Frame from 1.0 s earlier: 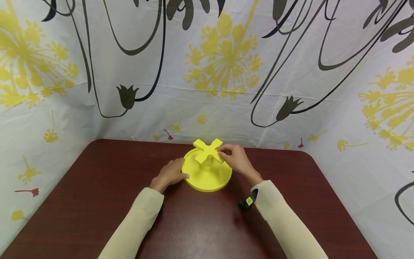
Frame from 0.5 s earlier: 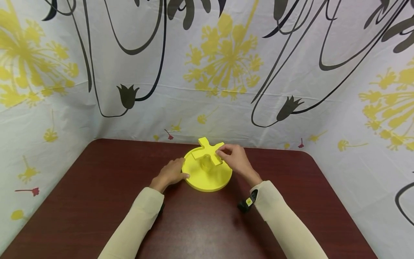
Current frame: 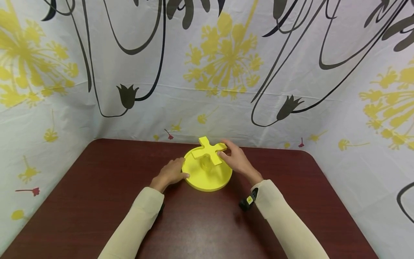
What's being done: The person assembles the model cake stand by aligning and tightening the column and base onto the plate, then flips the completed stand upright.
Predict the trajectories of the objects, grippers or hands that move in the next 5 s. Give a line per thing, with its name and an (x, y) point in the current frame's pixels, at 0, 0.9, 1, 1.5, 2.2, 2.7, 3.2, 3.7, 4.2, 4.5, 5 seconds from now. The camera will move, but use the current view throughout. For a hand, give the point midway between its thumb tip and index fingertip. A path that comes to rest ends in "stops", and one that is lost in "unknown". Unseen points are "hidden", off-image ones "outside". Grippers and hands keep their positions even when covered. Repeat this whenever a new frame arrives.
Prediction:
yellow model cake stand: (207, 167) (207, 167) (207, 167) (207, 167) (207, 166) (207, 167) (208, 167) (207, 167) (208, 167) (208, 165) (209, 157)
right hand: (222, 147) (217, 154) (217, 154) (222, 146) (222, 151) (218, 155) (217, 155) (235, 163) (229, 170) (230, 169) (235, 159)

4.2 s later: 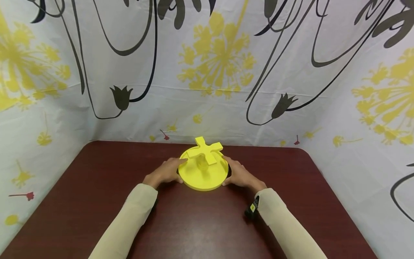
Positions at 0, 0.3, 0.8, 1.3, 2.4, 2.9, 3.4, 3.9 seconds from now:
yellow model cake stand: (204, 166) (204, 164) (204, 157) (205, 151) (204, 145) (207, 146) stops
left hand: (189, 170) (189, 168) (188, 162) (187, 156) (187, 151) stops
right hand: (225, 169) (226, 168) (231, 158) (232, 152) (235, 147) (238, 143) (238, 141) (235, 140)

